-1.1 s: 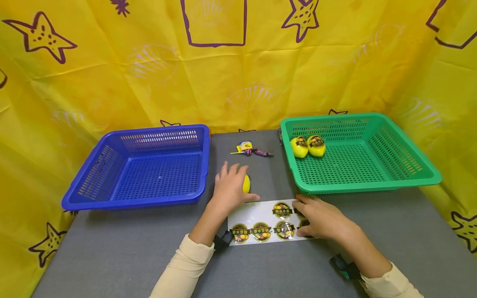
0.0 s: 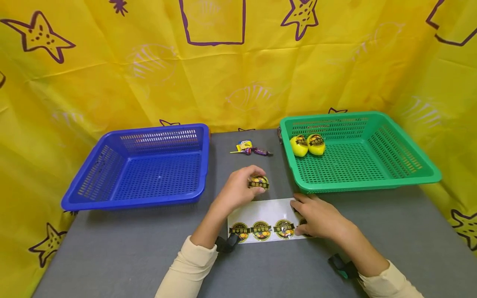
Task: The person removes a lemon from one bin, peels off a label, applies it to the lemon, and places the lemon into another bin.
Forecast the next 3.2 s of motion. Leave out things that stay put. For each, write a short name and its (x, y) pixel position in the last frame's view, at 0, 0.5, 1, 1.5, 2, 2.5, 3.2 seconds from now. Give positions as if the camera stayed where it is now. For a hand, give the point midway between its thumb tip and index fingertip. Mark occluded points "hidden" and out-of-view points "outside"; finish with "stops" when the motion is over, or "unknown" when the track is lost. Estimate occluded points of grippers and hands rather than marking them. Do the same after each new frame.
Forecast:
round black and gold sticker label: (258, 182) (239, 173) (238, 176) (236, 176) (238, 176) (242, 177) hidden
left hand: (262, 184) (237, 166) (237, 169) (237, 170) stops
right hand: (291, 219) (272, 205) (248, 177) (238, 174) (240, 174) (244, 173) unknown

